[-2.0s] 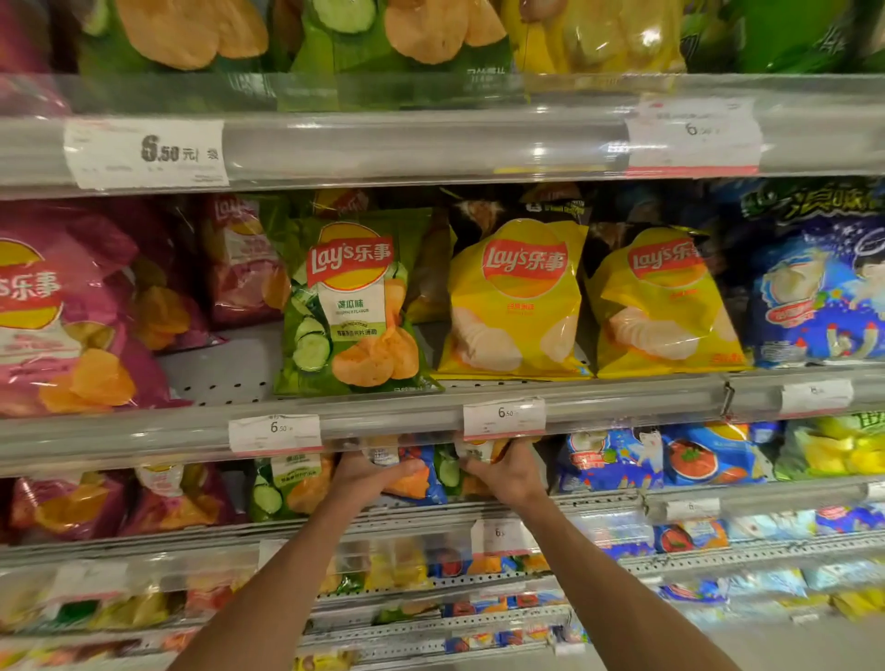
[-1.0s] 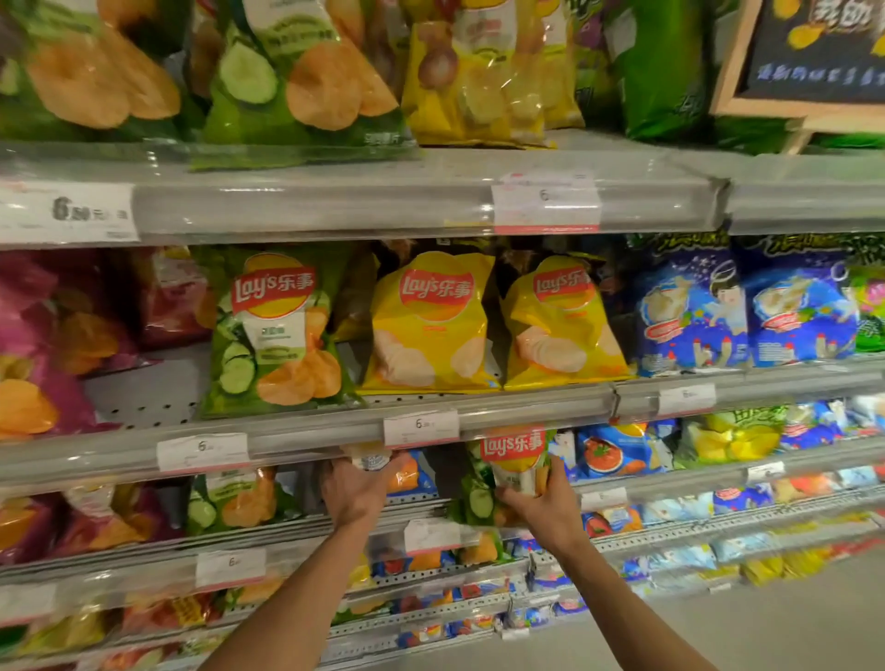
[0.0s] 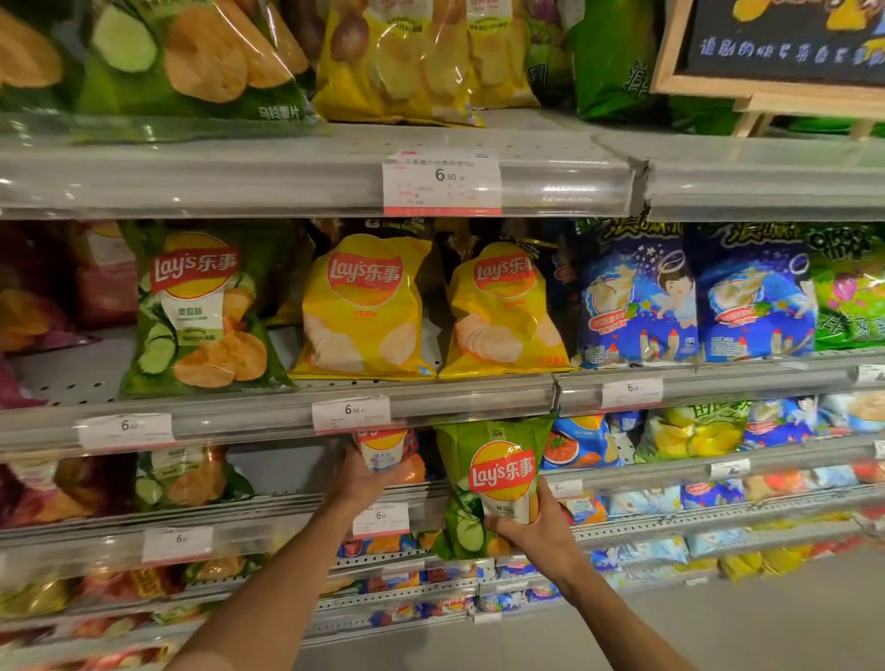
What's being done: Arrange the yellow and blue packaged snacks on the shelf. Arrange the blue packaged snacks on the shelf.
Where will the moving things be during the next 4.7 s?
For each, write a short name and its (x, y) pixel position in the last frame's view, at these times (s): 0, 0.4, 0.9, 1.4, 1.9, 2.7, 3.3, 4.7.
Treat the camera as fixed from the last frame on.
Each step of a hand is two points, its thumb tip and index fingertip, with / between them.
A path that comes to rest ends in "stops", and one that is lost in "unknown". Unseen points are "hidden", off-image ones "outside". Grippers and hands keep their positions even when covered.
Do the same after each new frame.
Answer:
green Lay's cucumber chips bag: (494, 487) (408, 507) (282, 479) (281, 464) stops
left hand: (413, 468)/(374, 447) (322, 510)/(299, 492) (214, 539)/(218, 491) (219, 539)/(217, 490) (220, 541)/(218, 494) (271, 526)/(249, 499) (475, 492)/(459, 474) (501, 436)/(464, 440)
right hand: (485, 522)/(507, 483) (397, 549)/(425, 500) (271, 483)/(313, 452) (268, 465)/(302, 448) (257, 468)/(286, 453) (321, 501)/(340, 478) (569, 480)/(577, 483) (564, 437)/(579, 421)

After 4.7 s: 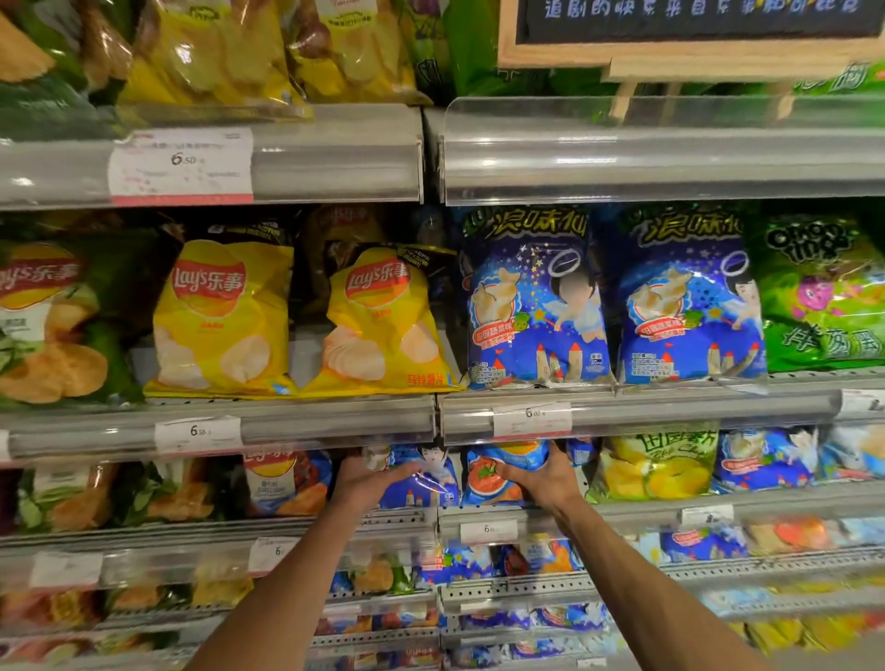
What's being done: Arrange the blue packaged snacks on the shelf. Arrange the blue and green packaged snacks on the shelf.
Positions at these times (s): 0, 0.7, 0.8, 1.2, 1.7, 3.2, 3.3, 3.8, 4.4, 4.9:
blue Lay's bag with red sauce picture: (506, 472) (556, 504) (572, 511) (628, 545) (649, 563) (384, 473) (375, 473) (369, 475) (376, 482) (376, 482)
blue Lonely God snack bag: (413, 476) (425, 476) (438, 474) (499, 476) (521, 474) stops
left hand: (420, 465)/(385, 469) (433, 462)/(389, 475) (444, 461)/(405, 473) (501, 466)/(468, 472) (526, 467)/(491, 454) (358, 553)/(344, 496) (358, 553)/(343, 496) (361, 559)/(345, 500) (388, 535)/(353, 504) (595, 556)/(571, 554)
right hand: (497, 469)/(522, 451) (540, 530)/(569, 505) (555, 546)/(583, 521) (623, 593)/(643, 559) (643, 607)/(664, 574) (380, 467)/(402, 471) (368, 475)/(394, 469) (352, 488)/(387, 460) (460, 523)/(483, 501) (715, 541)/(726, 541)

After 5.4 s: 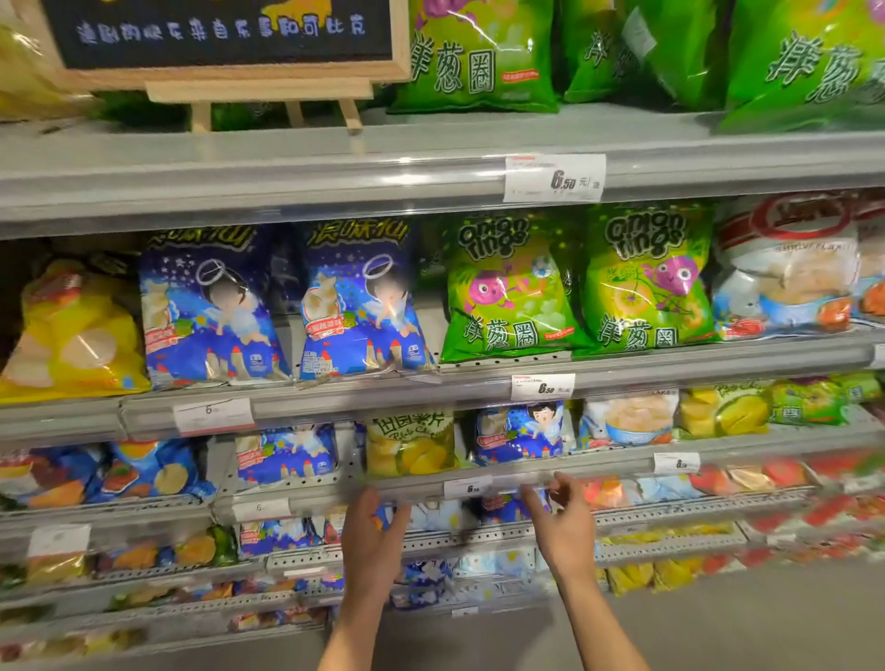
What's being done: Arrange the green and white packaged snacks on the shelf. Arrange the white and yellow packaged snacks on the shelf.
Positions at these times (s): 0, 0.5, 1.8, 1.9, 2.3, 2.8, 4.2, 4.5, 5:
green durian potato chips bag: (411, 444) (410, 441) (419, 443) (435, 441) (522, 431) (538, 432) stops
blue Lonely God snack bag: (523, 433) (516, 435) (529, 451) (547, 453) (645, 471) (691, 469) (389, 450) stops
left hand: (406, 500)/(378, 484) (422, 458)/(374, 431) (421, 438)/(396, 429) (441, 438)/(409, 433) (526, 425)/(495, 432) (541, 422)/(513, 434) (369, 517)/(348, 476) (367, 522)/(348, 475) (379, 516)/(361, 487)
right hand: (521, 488)/(549, 477) (506, 445)/(540, 417) (523, 459)/(548, 433) (540, 475)/(565, 448) (635, 514)/(660, 493) (685, 516)/(705, 489) (375, 453)/(413, 425) (384, 465)/(424, 434) (493, 480)/(501, 462)

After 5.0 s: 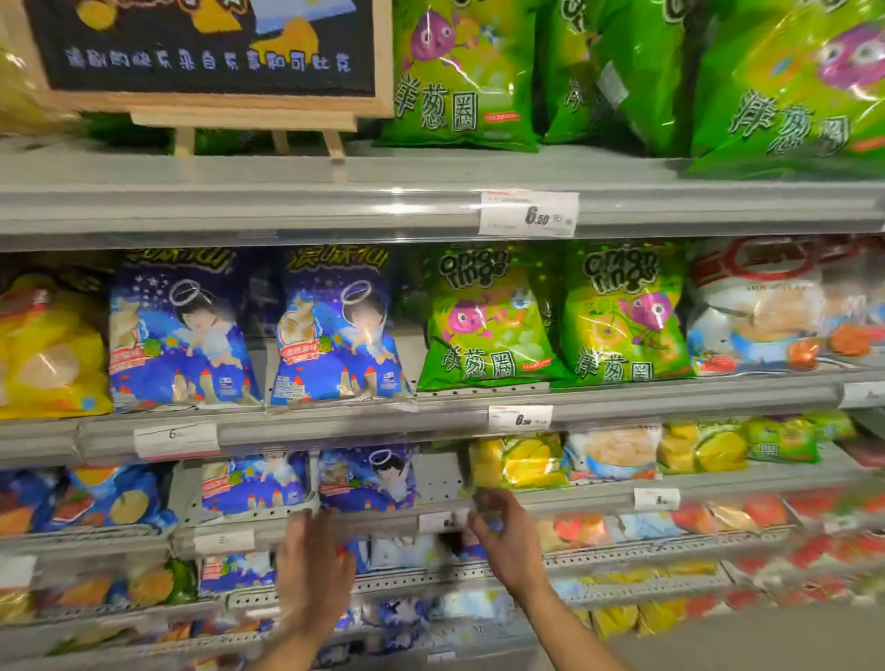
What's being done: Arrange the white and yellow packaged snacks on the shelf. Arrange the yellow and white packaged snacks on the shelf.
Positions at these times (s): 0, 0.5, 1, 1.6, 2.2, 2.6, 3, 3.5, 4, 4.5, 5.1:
white shrimp flakes bag: (613, 452) (613, 452) (613, 452) (623, 455) (621, 453) (658, 451) (696, 448) (700, 446) stops
green durian potato chips bag: (702, 445) (702, 445) (702, 445) (699, 449) (700, 446) (758, 451) (835, 474) (821, 499) (724, 494) (628, 457) (576, 453)
left hand: (349, 552)/(333, 520) (503, 558)/(487, 549) (620, 480)/(592, 469) (628, 442)/(619, 432) (626, 446)/(609, 445) (667, 441)/(640, 449) (703, 433)/(652, 439) (703, 449)/(676, 441) (637, 514)/(600, 477) (591, 540)/(568, 477) (581, 535)/(556, 478)
right hand: (469, 515)/(479, 496) (621, 502)/(626, 491) (711, 469)/(722, 460) (700, 450)/(722, 426) (699, 438)/(718, 437) (764, 446)/(790, 427) (834, 504)/(840, 480) (830, 540)/(840, 508) (739, 537)/(744, 496) (627, 451)/(648, 433) (575, 444)/(601, 441)

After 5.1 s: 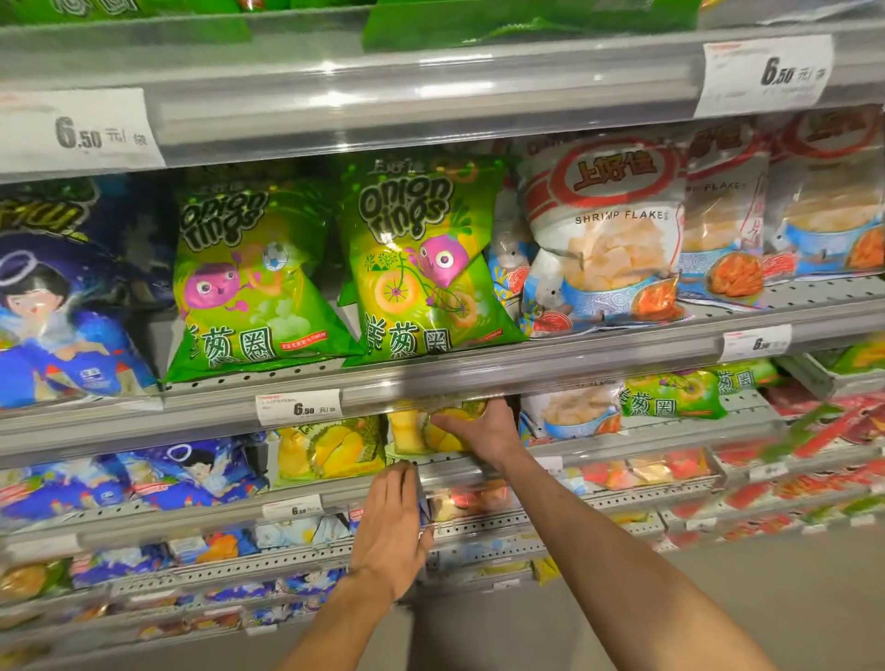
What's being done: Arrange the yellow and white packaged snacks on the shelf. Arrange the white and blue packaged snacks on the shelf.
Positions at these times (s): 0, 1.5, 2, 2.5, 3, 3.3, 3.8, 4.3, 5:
green durian potato chips bag: (434, 427) (438, 408) stops
peach snack bag with tomato picture: (467, 499) (467, 499) (465, 489) (465, 482) (471, 486) (510, 482) (541, 478) (530, 481) (552, 479)
light blue corn stick bag: (553, 488) (553, 488) (536, 482) (530, 474) (566, 485) (617, 493) (638, 516) (609, 523) (472, 502)
left hand: (433, 518)/(411, 457) (454, 554)/(438, 538) (472, 491)/(446, 485) (478, 482)/(446, 493) (478, 484)/(444, 487) (496, 475)/(488, 482) (538, 479)/(527, 470) (531, 501)/(517, 484) (396, 589)/(384, 539)
right hand: (432, 417)/(468, 411) (562, 524)/(581, 505) (530, 479)/(553, 480) (521, 471)/(544, 470) (553, 479)/(583, 473) (602, 506)/(626, 495) (630, 549)/(643, 530) (604, 555)/(613, 533) (470, 489)/(487, 482)

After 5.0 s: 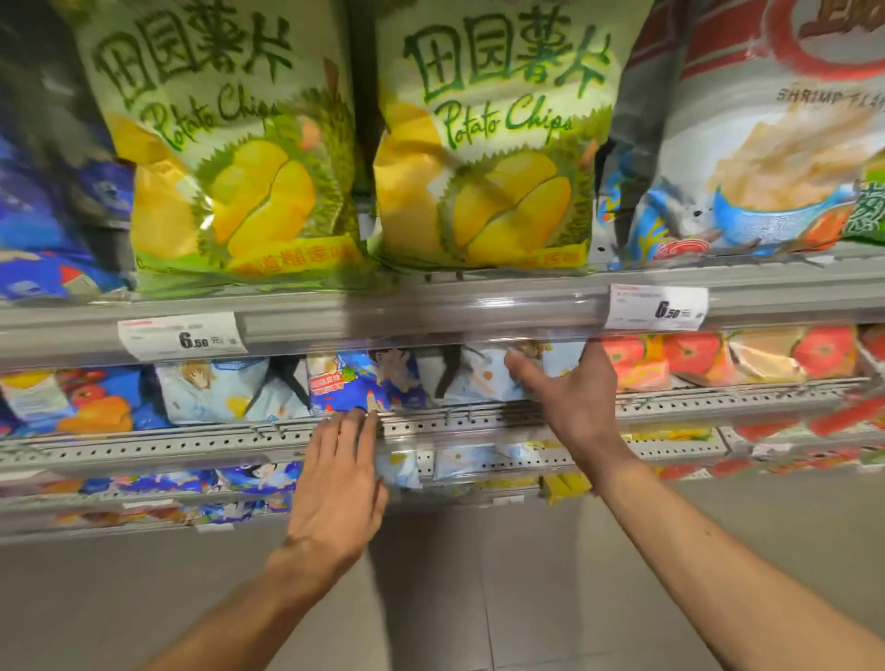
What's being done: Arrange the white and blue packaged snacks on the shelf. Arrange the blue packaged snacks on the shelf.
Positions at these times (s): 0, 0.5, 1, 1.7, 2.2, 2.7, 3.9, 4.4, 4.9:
light blue corn stick bag: (512, 372) (471, 374) (479, 375) (481, 366) stops
light blue corn stick bag: (228, 392) (228, 392) (228, 392) (228, 392) (238, 390) (248, 388) (280, 383) (356, 374) (386, 372)
blue Lonely God snack bag: (364, 382) (364, 382) (364, 382) (364, 382) (360, 379) (359, 380) (389, 415) (486, 489) (499, 493)
left hand: (377, 494)/(363, 423) (388, 491)/(366, 424) (394, 479)/(370, 413) (284, 480)/(280, 443) (195, 392)/(164, 343) (207, 393)/(206, 357) (251, 385)/(236, 354) (350, 377)/(333, 346) (389, 379)/(370, 360)
right hand: (510, 354)/(537, 346) (468, 351)/(498, 356) (477, 370)/(503, 375) (419, 422)/(470, 393) (333, 390)/(387, 360) (324, 376)/(361, 367) (348, 441)/(392, 405) (448, 569)/(477, 523) (468, 567)/(497, 526)

